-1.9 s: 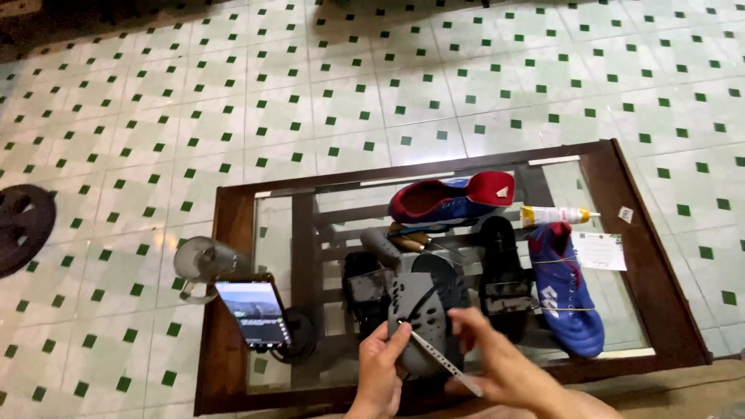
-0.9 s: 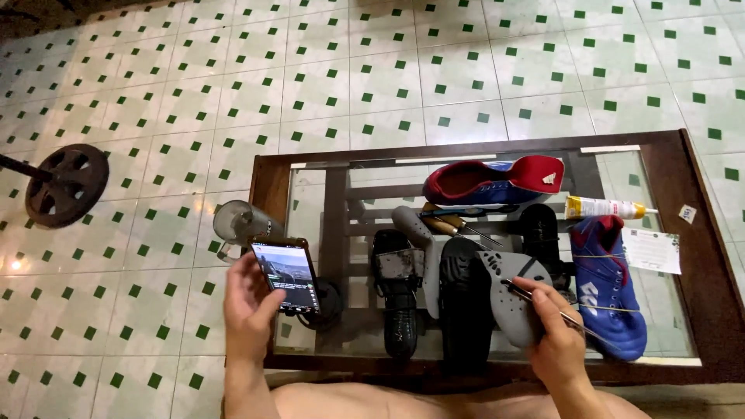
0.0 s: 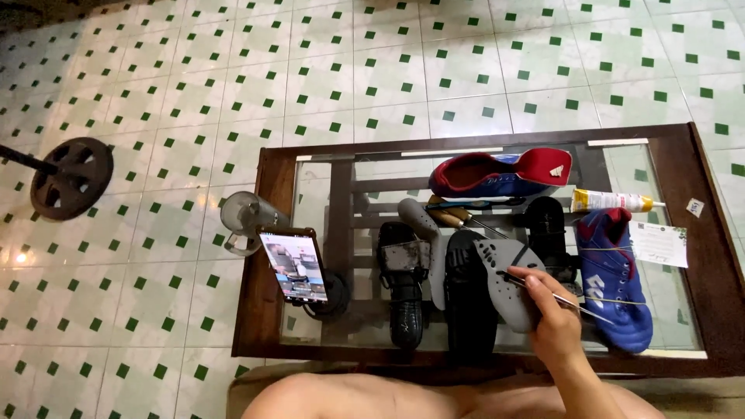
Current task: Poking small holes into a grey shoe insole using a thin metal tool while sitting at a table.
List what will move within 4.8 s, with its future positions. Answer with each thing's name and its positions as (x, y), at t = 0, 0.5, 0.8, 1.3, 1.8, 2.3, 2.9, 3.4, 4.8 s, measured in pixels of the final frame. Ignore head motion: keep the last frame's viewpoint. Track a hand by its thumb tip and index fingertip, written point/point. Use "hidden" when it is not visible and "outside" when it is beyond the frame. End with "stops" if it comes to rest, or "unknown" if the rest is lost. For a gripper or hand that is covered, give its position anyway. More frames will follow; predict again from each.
grey perforated shoe piece with black band: (512, 279) (515, 285) (510, 282) (509, 284) (507, 285) (504, 283) (475, 291) (459, 285) (453, 287)
thin metal tweezers: (559, 299) (561, 301) (552, 301) (554, 301) (552, 303) (550, 303) (527, 315) (544, 313) (499, 323)
right hand: (532, 282)/(511, 272) (535, 285)/(515, 276) (528, 285)/(507, 276) (528, 287)/(508, 277) (527, 287)/(507, 278) (525, 287)/(505, 278) (507, 306)/(478, 298) (528, 307)/(527, 299) (486, 328)/(480, 315)

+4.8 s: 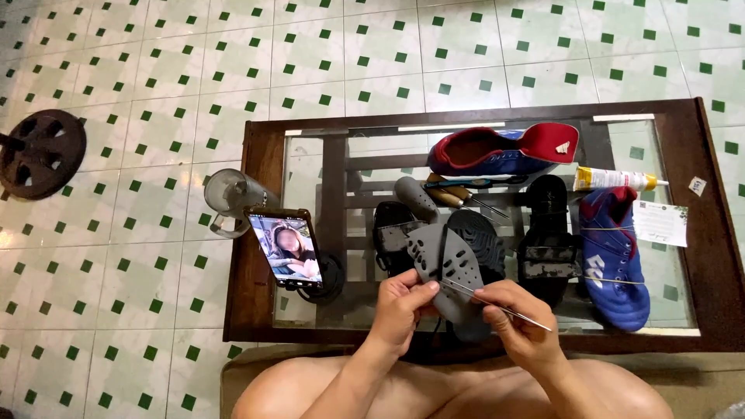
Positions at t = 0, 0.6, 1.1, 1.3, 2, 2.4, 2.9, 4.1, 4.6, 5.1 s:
thin metal tweezers: (497, 306) (487, 310) (462, 293) (462, 292) (459, 290) (459, 296) (457, 296) stops
right hand: (483, 312)/(477, 299) (475, 316)/(466, 302) (471, 300)/(470, 288) (475, 301)/(472, 290) (482, 300)/(468, 289) (476, 302)/(463, 302) (469, 314)/(462, 304) (475, 306)/(464, 304) (473, 308)/(465, 305) (469, 312)/(461, 305)

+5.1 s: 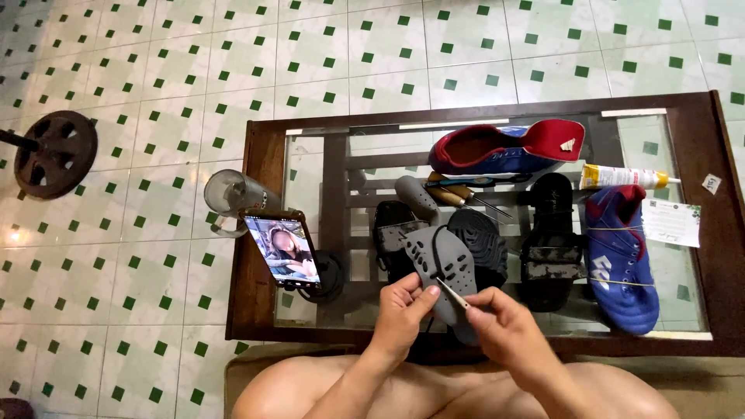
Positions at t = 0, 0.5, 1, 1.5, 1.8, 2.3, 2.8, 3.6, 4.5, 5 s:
thin metal tweezers: (458, 297) (456, 298) (456, 298) (457, 296) (467, 303) (459, 301) (456, 304) (465, 313) (469, 315) (472, 319)
right hand: (474, 316)/(466, 308) (470, 322)/(464, 309) (472, 321)/(465, 305) (473, 321)/(469, 302) (479, 322)/(475, 301) (474, 319)/(468, 304) (472, 321)/(461, 309) (464, 384)/(466, 389) unknown

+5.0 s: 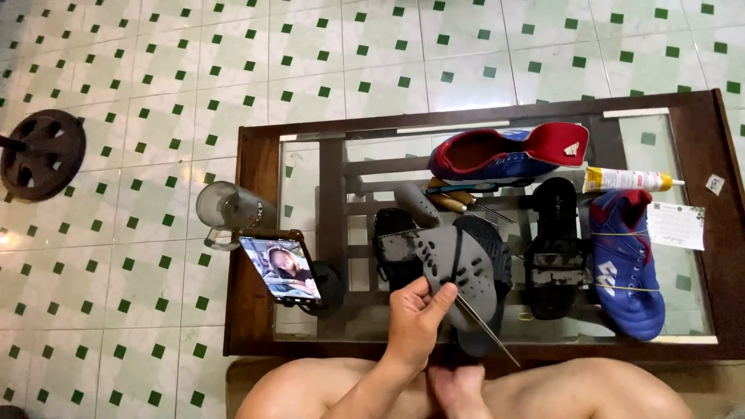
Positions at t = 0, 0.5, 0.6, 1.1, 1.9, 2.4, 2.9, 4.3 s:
grey perforated shoe piece with black band: (456, 268) (456, 247) (442, 243) (436, 232) (442, 236) (443, 241) (443, 242) (469, 236)
thin metal tweezers: (485, 328) (498, 325) (472, 286) (459, 259) (461, 267) (461, 272) (462, 272) (482, 258)
left hand: (452, 292)/(461, 285) (456, 291)/(464, 287) (444, 269)/(449, 271) (438, 253)/(443, 255) (437, 264)/(450, 255) (435, 265)/(450, 256) (436, 266)/(451, 259) (244, 272)/(214, 246)

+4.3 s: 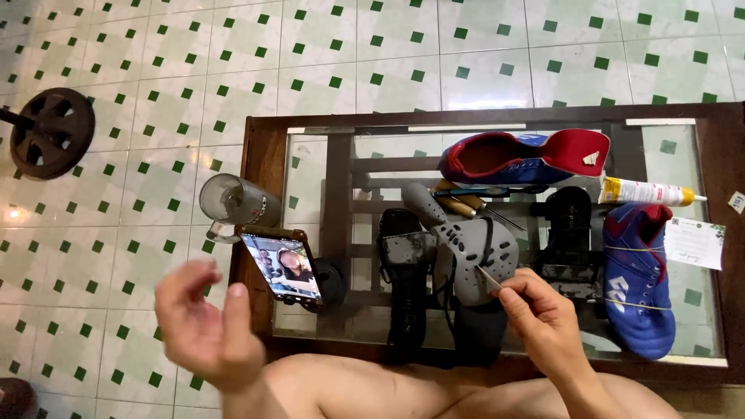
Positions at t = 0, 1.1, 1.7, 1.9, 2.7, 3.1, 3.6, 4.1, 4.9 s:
grey perforated shoe piece with black band: (480, 256) (475, 256) (477, 257) (475, 258) (471, 261) (472, 261) (469, 259) (463, 268) (580, 242)
thin metal tweezers: (492, 280) (488, 281) (489, 281) (487, 281) (485, 283) (486, 287) (476, 294) (517, 306) (507, 308)
left hand: (239, 294)/(207, 268) (308, 283)/(217, 224) (320, 272)/(229, 228) (319, 270)/(229, 224) (324, 278)/(232, 226) (357, 319)/(317, 286) (445, 291)/(445, 282) (457, 313)/(459, 285) (407, 282)/(402, 264)
right hand: (505, 294)/(496, 302) (499, 295)/(491, 301) (501, 294)/(495, 302) (501, 295)/(494, 303) (499, 298)/(492, 306) (501, 299)/(493, 307) (491, 307)/(488, 307) (523, 300)/(506, 306) (635, 302)/(602, 290)

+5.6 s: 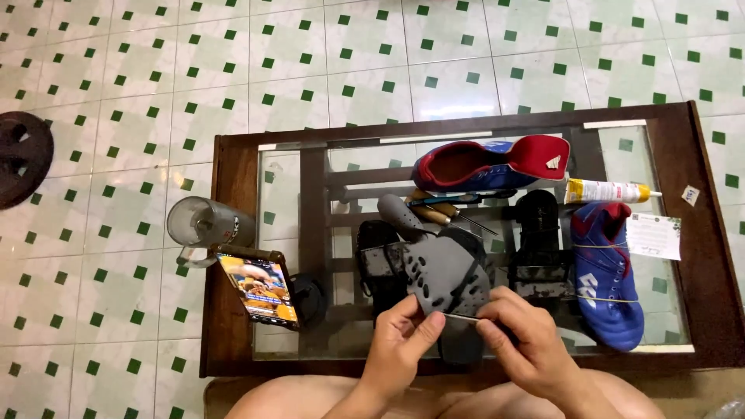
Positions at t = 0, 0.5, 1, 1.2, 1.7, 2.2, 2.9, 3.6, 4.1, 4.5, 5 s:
grey perforated shoe piece with black band: (446, 277) (432, 279) (432, 278) (431, 274) (429, 275) (426, 275) (425, 276) (423, 276) (422, 277) stops
thin metal tweezers: (464, 318) (457, 308) (447, 307) (445, 306) (450, 312) (447, 312) (445, 309) (439, 309) (437, 309) (448, 300) (448, 306)
left hand: (438, 320)/(450, 307) (421, 309)/(439, 302) (423, 311)/(441, 306) (422, 310)/(440, 309) (419, 305)/(438, 309) (415, 303)/(420, 327) (412, 301)/(421, 322) (413, 304)/(422, 325) (412, 303)/(424, 319) (409, 299)/(429, 301) (397, 295)/(419, 291)
right hand: (482, 325)/(478, 328) (477, 318)/(473, 304) (477, 323)/(461, 306) (474, 322)/(460, 308) (464, 329)/(455, 317) (460, 329)/(450, 322) (458, 329)/(456, 313) (455, 323)/(454, 311) (454, 321)/(455, 310) (471, 323)/(466, 312) (468, 323)/(465, 308)

